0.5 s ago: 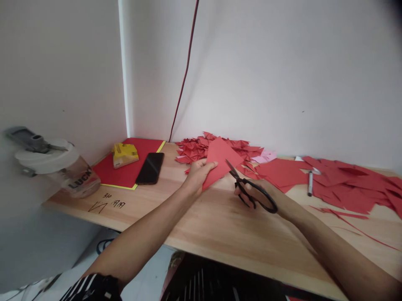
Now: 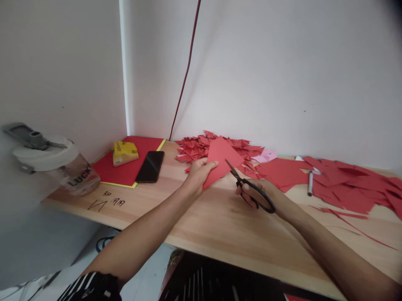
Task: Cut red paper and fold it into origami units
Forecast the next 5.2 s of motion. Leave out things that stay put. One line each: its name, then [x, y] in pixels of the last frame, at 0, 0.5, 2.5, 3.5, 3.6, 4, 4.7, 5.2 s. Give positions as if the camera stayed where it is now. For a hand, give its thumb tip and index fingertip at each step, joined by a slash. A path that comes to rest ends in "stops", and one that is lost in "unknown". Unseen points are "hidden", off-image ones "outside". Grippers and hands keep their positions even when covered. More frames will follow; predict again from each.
red paper piece: [222, 160] [222, 159] [227, 165] [229, 170] [229, 170] [230, 170] [229, 174] [228, 174]
left hand: [221, 162]/[221, 164] [221, 162]/[220, 164] [227, 168]/[226, 172] [232, 173]/[229, 176] [232, 173]/[230, 176] [233, 174]/[230, 177] [235, 177]/[231, 182] [235, 177]/[231, 181]
right hand: [240, 186]/[238, 196] [238, 189]/[240, 196] [240, 189]/[245, 200] [238, 188]/[241, 197] [238, 188]/[241, 197] [238, 188]/[246, 199] [240, 186]/[247, 201] [239, 187]/[241, 198]

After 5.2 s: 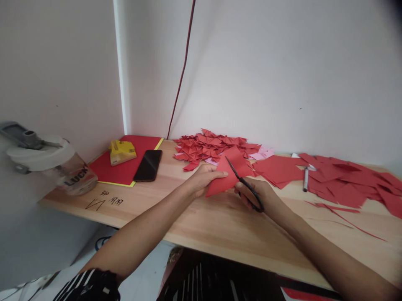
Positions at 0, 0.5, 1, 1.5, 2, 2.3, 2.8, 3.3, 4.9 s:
black-handled scissors: [246, 186] [249, 186] [248, 185] [246, 186] [246, 186] [246, 184] [248, 170] [222, 159] [337, 195]
red paper piece: [225, 171] [226, 175] [225, 180] [225, 181] [225, 180] [224, 179] [208, 161] [204, 158] [223, 173]
red paper offcut strip: hidden hidden hidden hidden hidden [244, 171] [244, 171] [224, 172] hidden
left hand: [232, 175]/[228, 179] [232, 177]/[231, 181] [236, 181]/[235, 184] [236, 180]/[236, 183] [236, 181]/[236, 184] [234, 178]/[232, 181] [211, 156]/[211, 158] [206, 152]/[207, 155] [229, 169]/[225, 171]
right hand: [236, 184]/[238, 195] [237, 182]/[246, 199] [238, 182]/[242, 197] [238, 180]/[240, 196] [235, 180]/[240, 196] [238, 180]/[241, 193] [240, 175]/[247, 173] [227, 164]/[230, 162] [287, 171]/[282, 156]

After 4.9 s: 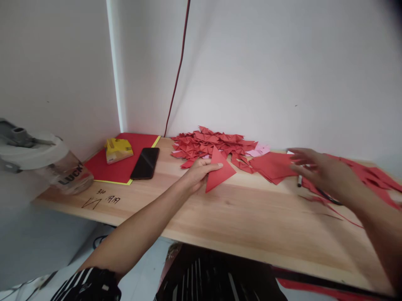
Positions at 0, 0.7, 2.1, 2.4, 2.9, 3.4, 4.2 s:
red paper piece: [220, 170] [223, 167] [227, 166] [227, 166] [226, 166] [226, 167] [227, 170]
left hand: [225, 165]/[222, 168] [228, 171]/[223, 177] [231, 170]/[223, 171] [231, 171]/[222, 171] [230, 170]/[219, 170] [230, 173]/[219, 174] [229, 179]/[227, 177]
right hand: [282, 167]/[277, 152] [235, 173]/[234, 174] [236, 170]/[239, 176] [235, 170]/[239, 176] [234, 169]/[236, 173] [230, 173]/[236, 182] [229, 173]/[236, 184]

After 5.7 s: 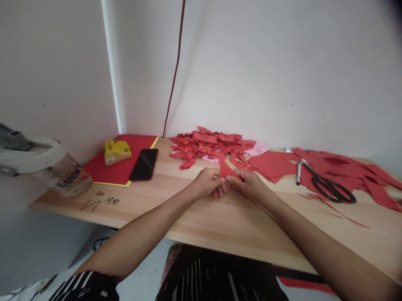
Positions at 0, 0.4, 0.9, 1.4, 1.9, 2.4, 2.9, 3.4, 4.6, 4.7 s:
left hand: [226, 181]/[226, 183] [226, 181]/[223, 183] [224, 179]/[219, 180] [223, 178]/[218, 179] [223, 178]/[219, 180] [229, 179]/[225, 182] [229, 176]/[224, 178] [229, 176]/[225, 173] [230, 175]/[225, 178] [231, 177]/[226, 179]
right hand: [226, 177]/[237, 186] [227, 178]/[237, 187] [231, 179]/[237, 184] [232, 178]/[238, 184] [235, 172]/[237, 186] [227, 179]/[234, 189] [231, 173]/[230, 186] [232, 173]/[230, 184] [229, 179]/[236, 187] [229, 178]/[237, 186]

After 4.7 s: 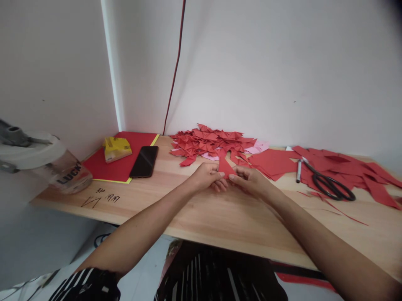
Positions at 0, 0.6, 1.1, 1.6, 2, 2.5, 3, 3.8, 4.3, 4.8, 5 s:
red paper piece: [225, 169] [235, 185] [229, 183] [226, 182] [223, 181] [223, 185] [224, 187] [222, 184] stops
left hand: [231, 175]/[226, 177] [231, 187]/[224, 192] [228, 175]/[224, 182] [225, 173]/[221, 181] [223, 170]/[216, 177] [226, 176]/[219, 180] [225, 176]/[219, 182] [226, 174]/[218, 180] stops
right hand: [229, 176]/[236, 183] [228, 176]/[232, 179] [230, 173]/[232, 172] [232, 172]/[232, 178] [231, 173]/[235, 187] [229, 178]/[240, 188] [227, 178]/[235, 188] [227, 176]/[241, 191] [227, 177]/[240, 192] [227, 178]/[236, 190] [227, 177]/[236, 189]

